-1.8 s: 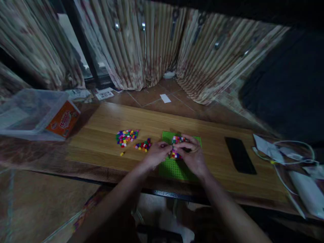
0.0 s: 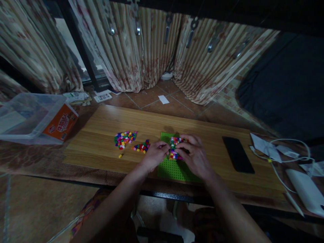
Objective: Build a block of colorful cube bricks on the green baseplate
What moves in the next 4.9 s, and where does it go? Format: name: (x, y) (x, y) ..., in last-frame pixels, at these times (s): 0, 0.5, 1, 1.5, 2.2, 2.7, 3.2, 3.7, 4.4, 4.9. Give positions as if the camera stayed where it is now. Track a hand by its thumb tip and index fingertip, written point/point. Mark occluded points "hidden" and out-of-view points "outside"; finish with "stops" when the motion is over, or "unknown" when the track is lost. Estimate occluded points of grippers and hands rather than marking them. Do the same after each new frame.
handful of colorful cube bricks: hidden hidden hidden (161, 148) (164, 151) hidden hidden hidden (163, 151) (168, 155)
left hand: (172, 146)/(170, 152) (171, 146)/(170, 152) (167, 139)/(169, 147) (164, 136)/(171, 144) (169, 140)/(173, 146) (167, 140)/(169, 145) (169, 143)/(171, 146) (170, 144)/(171, 147) (162, 130)/(174, 145) (170, 133)/(176, 148)
right hand: (176, 149)/(175, 150) (174, 150)/(178, 147) (175, 146)/(177, 145) (176, 144)/(175, 143) (176, 147)/(173, 146) (177, 148)/(177, 146) (178, 149)/(178, 147) (177, 148)/(178, 143) (182, 144)/(182, 140) (172, 148)/(168, 147)

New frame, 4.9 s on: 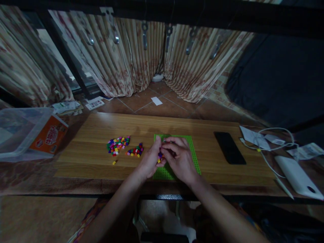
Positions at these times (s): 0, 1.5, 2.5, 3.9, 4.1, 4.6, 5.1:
handful of colorful cube bricks: (160, 157) hidden hidden (156, 148) (158, 148) stops
white cube brick: hidden hidden hidden hidden hidden (165, 147) (174, 145)
left hand: (160, 135)/(167, 150) (164, 145)/(163, 148) (164, 145)/(163, 151) (149, 135)/(161, 136) (151, 134)/(164, 137) (154, 134)/(170, 136) (154, 134)/(167, 136)
right hand: (163, 150)/(160, 149) (174, 148)/(173, 149) (172, 150)/(170, 153) (170, 145)/(174, 138) (177, 143)/(176, 136) (168, 151)/(165, 147) (174, 147)/(173, 145)

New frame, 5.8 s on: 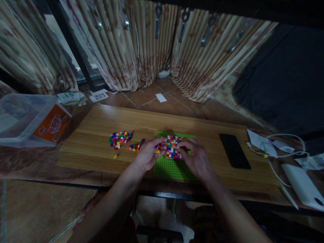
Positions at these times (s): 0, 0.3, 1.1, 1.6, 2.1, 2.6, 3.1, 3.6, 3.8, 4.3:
left hand: (164, 140)/(166, 140) (164, 140)/(166, 141) (164, 139)/(167, 141) (164, 140)/(166, 141) (155, 128)/(169, 134) (158, 129)/(173, 135) (154, 129)/(165, 133) (158, 134)/(163, 137) stops
right hand: (179, 148)/(176, 150) (179, 147)/(177, 147) (178, 147)/(177, 149) (177, 147)/(176, 150) (171, 152)/(166, 149) (168, 152)/(166, 153) (185, 146)/(181, 142) (181, 148)/(180, 148) (179, 148)/(179, 147) (179, 148)/(180, 148)

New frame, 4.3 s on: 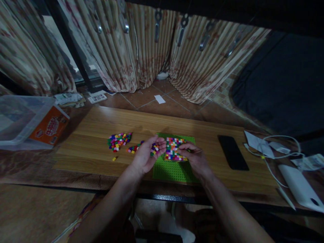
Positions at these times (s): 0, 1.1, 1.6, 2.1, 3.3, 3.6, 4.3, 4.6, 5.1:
handful of colorful cube bricks: (154, 149) (164, 149) (153, 148) (153, 147) (166, 150) (169, 152) (153, 146) stops
white cube brick: hidden hidden hidden hidden (169, 149) (172, 152) (154, 146) stops
left hand: (157, 136)/(162, 140) (154, 130)/(172, 135) (151, 132)/(160, 137) (152, 131)/(160, 136) (157, 131)/(176, 136) (158, 132)/(179, 137) (150, 131)/(160, 135) stops
right hand: (178, 150)/(179, 149) (169, 154)/(162, 153) (186, 146)/(182, 145) (181, 149)/(180, 149) (180, 149)/(175, 144) (176, 153)/(172, 149) (187, 150)/(184, 151) (184, 150)/(184, 150) (181, 150)/(187, 147)

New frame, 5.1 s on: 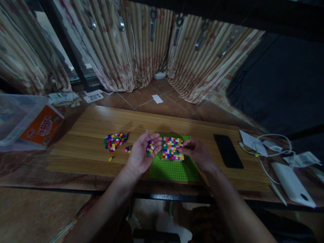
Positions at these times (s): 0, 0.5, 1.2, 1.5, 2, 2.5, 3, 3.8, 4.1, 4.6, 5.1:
handful of colorful cube bricks: (150, 148) (159, 149) hidden hidden hidden hidden hidden hidden hidden hidden hidden
white cube brick: (152, 147) (162, 148) (174, 147) (174, 150) (185, 148) (181, 148) (182, 148) hidden hidden hidden hidden
left hand: (149, 132)/(158, 135) (153, 131)/(168, 136) (168, 140)/(171, 147) (175, 149)/(172, 154) (164, 141)/(161, 144) (166, 144)/(164, 144) (166, 144)/(164, 145) (169, 147)/(168, 146) (171, 149)/(170, 147) (176, 150)/(175, 154) (167, 143)/(164, 148)
right hand: (178, 149)/(183, 147) (181, 147)/(183, 148) (176, 149)/(173, 148) (174, 153)/(171, 154) (187, 149)/(185, 149) (181, 150)/(180, 150) (183, 148)/(183, 147) (180, 146)/(180, 149) (187, 143)/(184, 146) (179, 152)/(175, 151) (183, 150)/(181, 150)

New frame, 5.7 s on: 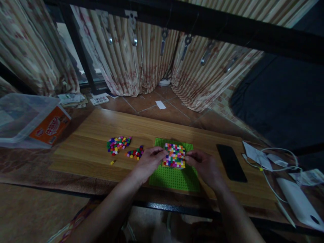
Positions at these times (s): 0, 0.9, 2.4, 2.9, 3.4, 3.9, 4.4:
orange-yellow cube brick: hidden hidden (174, 163) (192, 155) (187, 156) (183, 157) hidden
left hand: (170, 151)/(168, 157) (154, 138)/(170, 145) (173, 161)/(170, 171) (164, 157)/(163, 162) (165, 157)/(166, 159) stops
right hand: (185, 157)/(186, 157) (182, 155)/(185, 156) (173, 168)/(170, 167) (190, 158)/(189, 154) (186, 159)/(183, 155) (183, 159)/(180, 158) (173, 158)/(170, 158)

